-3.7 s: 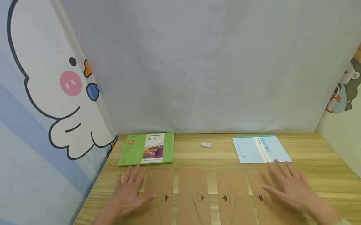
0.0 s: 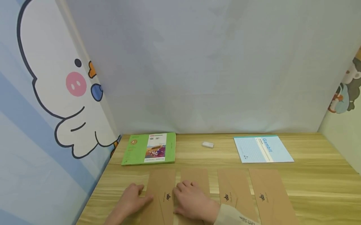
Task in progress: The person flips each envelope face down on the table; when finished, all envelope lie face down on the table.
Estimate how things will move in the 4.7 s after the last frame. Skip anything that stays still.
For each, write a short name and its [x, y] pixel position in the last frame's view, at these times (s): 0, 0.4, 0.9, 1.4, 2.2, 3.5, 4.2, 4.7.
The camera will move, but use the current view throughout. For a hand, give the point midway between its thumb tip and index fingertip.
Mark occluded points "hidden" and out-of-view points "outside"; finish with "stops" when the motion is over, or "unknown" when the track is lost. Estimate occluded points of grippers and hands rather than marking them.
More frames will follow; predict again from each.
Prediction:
left hand: [149, 189] [148, 190] [150, 188] [150, 187] [149, 185] [149, 187] [146, 180] [148, 179]
right hand: [172, 196] [171, 197] [171, 198] [171, 199] [171, 200] [171, 200] [166, 197] [162, 196]

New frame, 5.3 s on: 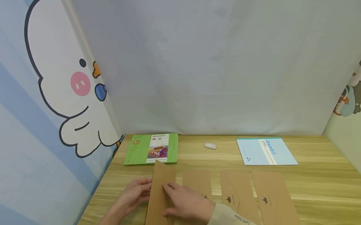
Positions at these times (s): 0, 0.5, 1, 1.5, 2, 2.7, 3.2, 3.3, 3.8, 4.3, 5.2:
left hand: [155, 178] [160, 181] [161, 183] [159, 183] [154, 183] [147, 186] [146, 186] [147, 187] [147, 188] [147, 188] [171, 189]
right hand: [161, 193] [158, 191] [156, 189] [155, 188] [161, 182] [167, 187] [169, 195] [169, 198] [170, 198] [170, 198] [190, 188]

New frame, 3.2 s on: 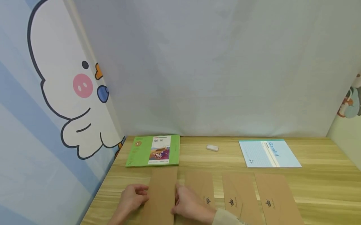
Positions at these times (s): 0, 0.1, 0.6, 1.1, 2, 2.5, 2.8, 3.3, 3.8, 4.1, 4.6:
left hand: [148, 188] [148, 189] [149, 190] [149, 190] [173, 192] [181, 194] [181, 195] [183, 196] [184, 194] [184, 193] [179, 194]
right hand: [171, 197] [171, 200] [172, 200] [172, 200] [192, 191] [207, 198] [212, 203] stops

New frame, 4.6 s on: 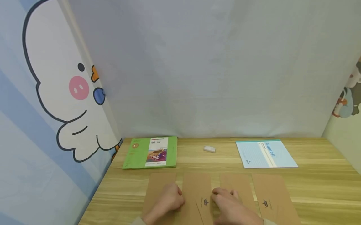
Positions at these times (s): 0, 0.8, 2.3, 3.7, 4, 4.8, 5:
right hand: [208, 206] [208, 206] [203, 201] [199, 191] stops

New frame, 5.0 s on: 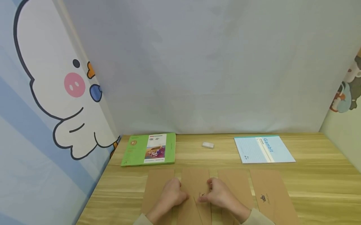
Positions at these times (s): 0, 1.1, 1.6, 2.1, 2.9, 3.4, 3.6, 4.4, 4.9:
brown kraft envelope: [195, 199] [194, 198] [194, 198] [194, 196] [193, 194] [192, 192] stops
left hand: [181, 190] [182, 189] [183, 189] [186, 187] [191, 186] [191, 183] [190, 182] [188, 176] [187, 177]
right hand: [200, 186] [203, 186] [203, 184] [202, 181] [198, 172] [194, 175] [193, 176] stops

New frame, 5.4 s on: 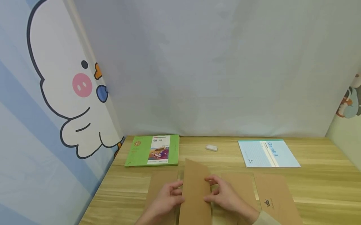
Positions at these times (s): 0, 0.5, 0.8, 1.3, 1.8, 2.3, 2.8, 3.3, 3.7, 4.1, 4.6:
left hand: [183, 185] [181, 192] [182, 196] [181, 199] [182, 198] [184, 195] [198, 194] [216, 204] [223, 205] [222, 202] [223, 200]
right hand: [200, 184] [204, 188] [205, 188] [205, 188] [204, 188] [207, 188] [220, 188] [237, 190] [242, 192] stops

